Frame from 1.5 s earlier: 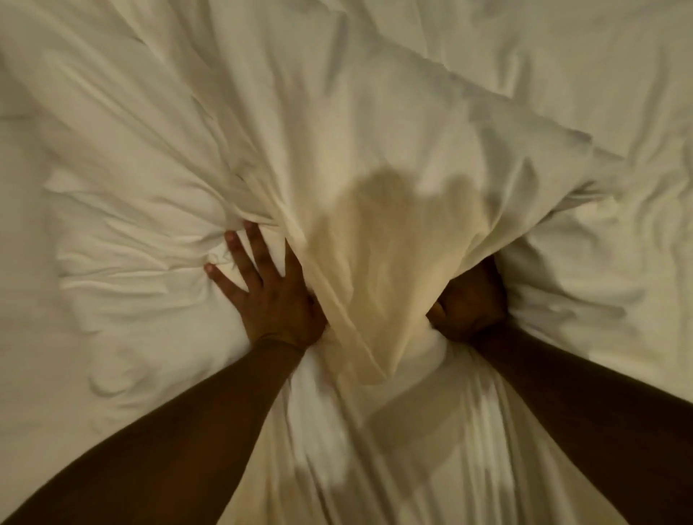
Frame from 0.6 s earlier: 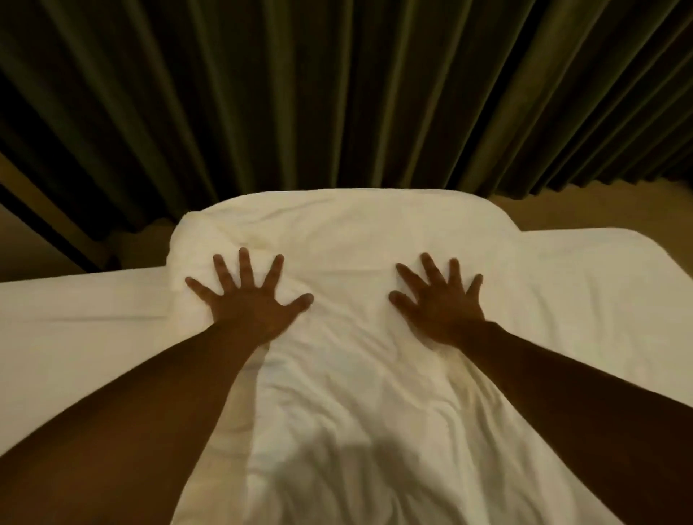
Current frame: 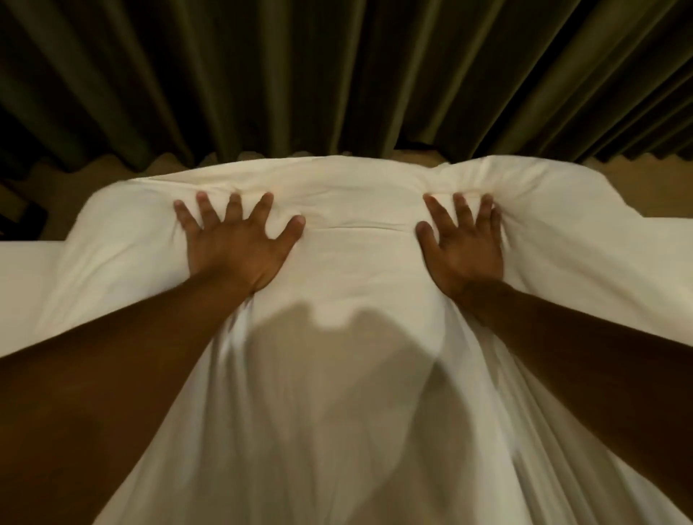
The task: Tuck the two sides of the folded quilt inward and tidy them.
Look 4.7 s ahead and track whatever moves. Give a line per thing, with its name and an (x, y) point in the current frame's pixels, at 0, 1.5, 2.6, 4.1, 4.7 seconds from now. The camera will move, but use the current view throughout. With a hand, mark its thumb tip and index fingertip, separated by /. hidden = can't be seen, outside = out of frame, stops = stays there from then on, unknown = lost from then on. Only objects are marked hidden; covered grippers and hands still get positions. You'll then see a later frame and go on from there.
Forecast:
white quilt: (352, 422) outside outside hidden hidden
left hand: (298, 222)/(263, 188) (216, 502)/(160, 436) outside unknown
right hand: (422, 225)/(436, 195) (318, 306)/(331, 250) outside unknown

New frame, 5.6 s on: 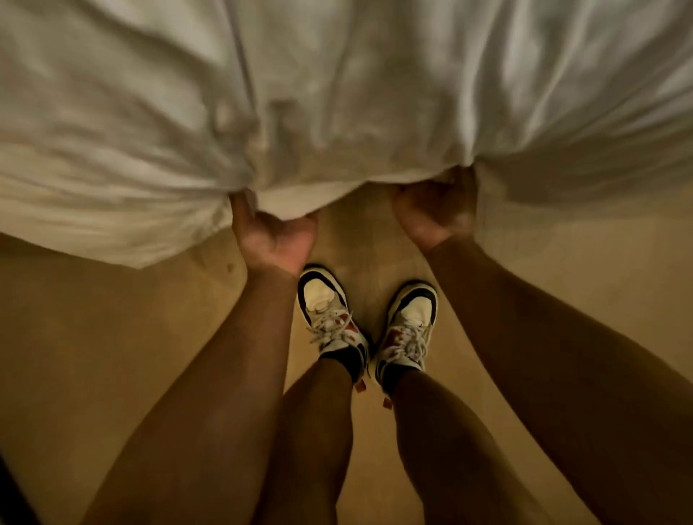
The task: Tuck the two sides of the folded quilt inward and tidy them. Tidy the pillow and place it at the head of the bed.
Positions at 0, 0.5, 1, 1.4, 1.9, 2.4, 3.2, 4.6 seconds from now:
white quilt: (346, 65) outside hidden hidden hidden hidden hidden hidden
left hand: (248, 181)/(272, 158) (204, 362)/(233, 282) unknown
right hand: (444, 150)/(418, 135) (517, 274)/(433, 251) unknown

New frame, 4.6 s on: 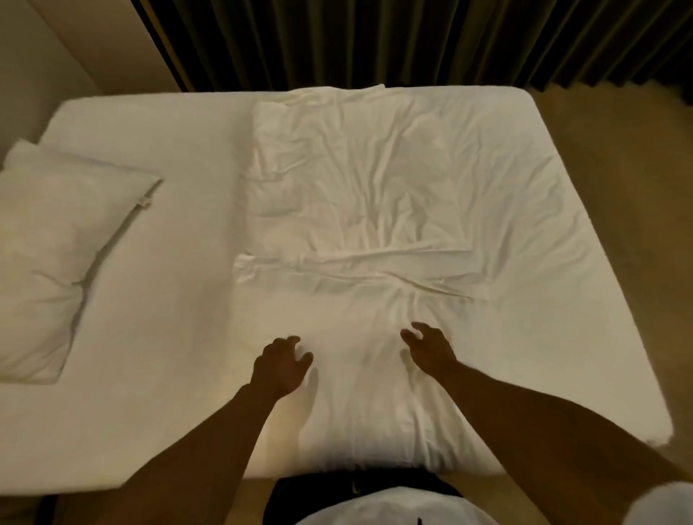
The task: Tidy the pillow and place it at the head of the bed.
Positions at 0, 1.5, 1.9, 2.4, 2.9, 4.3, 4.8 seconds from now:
white quilt: (357, 276) (387, 258) (422, 253) (385, 248) (366, 258) (351, 239) (348, 244)
left hand: (307, 356)/(295, 345) (472, 298)/(474, 285) (494, 276)/(485, 284) (428, 276)/(404, 280) (330, 259)/(313, 273) (322, 253)/(307, 252) (311, 245)/(293, 258)
right hand: (404, 334)/(415, 329) (487, 301)/(493, 293) (501, 282)/(490, 287) (465, 255)/(468, 275) (429, 247)/(446, 268) (388, 251)/(395, 242) (393, 248)/(406, 248)

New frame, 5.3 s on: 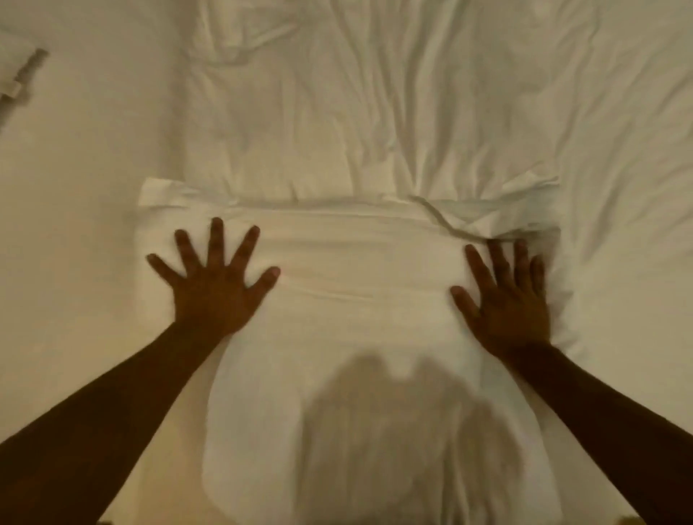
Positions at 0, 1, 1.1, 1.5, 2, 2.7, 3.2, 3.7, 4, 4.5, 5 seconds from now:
white quilt: (357, 222) (368, 222) (367, 224) (356, 225) (355, 225) (352, 247) (339, 243) (338, 206) (333, 139) (357, 27) (349, 26)
left hand: (275, 269)/(249, 226) (283, 226)/(256, 227) (275, 219)/(245, 234) (218, 216)/(202, 234) (271, 237)/(254, 214) (267, 304)/(233, 252) (275, 288)/(243, 235) (271, 218)/(253, 189) (303, 84)/(279, 49) outside outside
right hand: (456, 290)/(472, 248) (471, 218)/(496, 232) (481, 213)/(506, 239) (488, 205)/(502, 228) (441, 222)/(464, 220) (375, 311)/(411, 278) (347, 295)/(370, 255) (333, 202)/(352, 168) (334, 74)/(347, 39) outside outside

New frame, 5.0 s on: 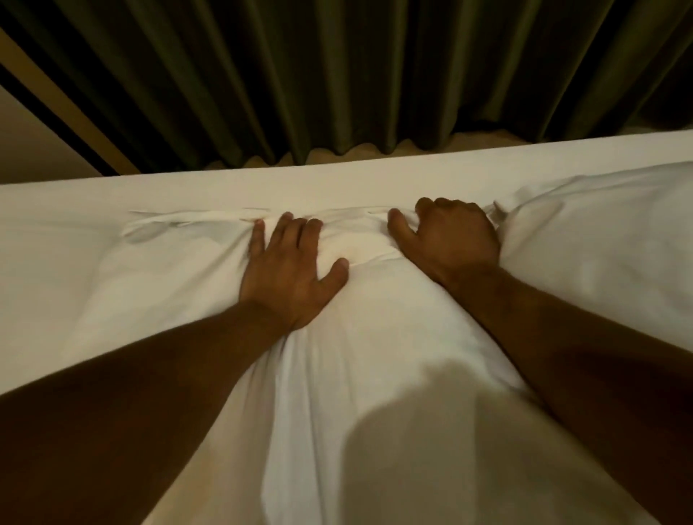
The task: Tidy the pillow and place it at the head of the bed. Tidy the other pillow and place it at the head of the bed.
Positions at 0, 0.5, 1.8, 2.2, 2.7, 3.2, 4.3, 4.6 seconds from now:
white quilt: (374, 395) (397, 422) hidden hidden hidden hidden hidden hidden
left hand: (342, 259)/(313, 225) (376, 275)/(328, 231) unknown
right hand: (393, 211)/(423, 220) (391, 250)/(416, 243) unknown

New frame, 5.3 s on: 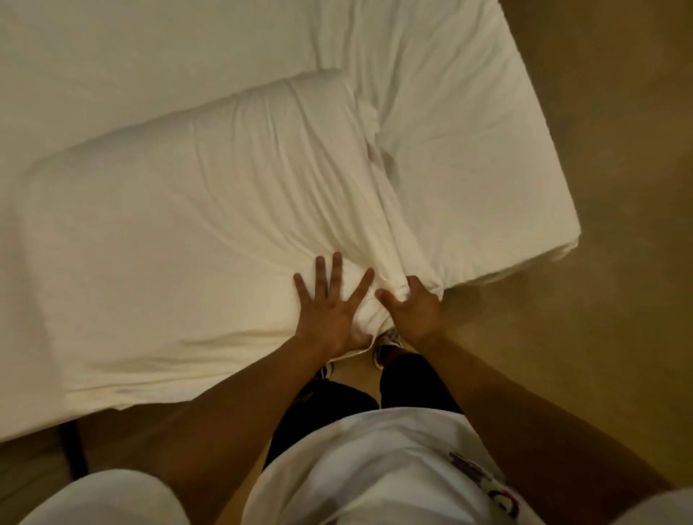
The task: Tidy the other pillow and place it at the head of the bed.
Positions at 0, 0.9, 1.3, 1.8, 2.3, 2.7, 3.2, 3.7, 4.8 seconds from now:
white quilt: (222, 244) (222, 250) (229, 252) (259, 194) stops
white pillow: outside outside outside outside outside outside outside outside (34, 294)
left hand: (375, 338)/(366, 269) (366, 347)/(361, 281) (320, 379)/(307, 337) (209, 463)/(190, 444) outside outside outside outside unknown
right hand: (379, 292)/(396, 291) (404, 327)/(393, 312) (403, 323)/(400, 316) (290, 379)/(303, 382) (84, 477)/(111, 461) outside outside outside outside

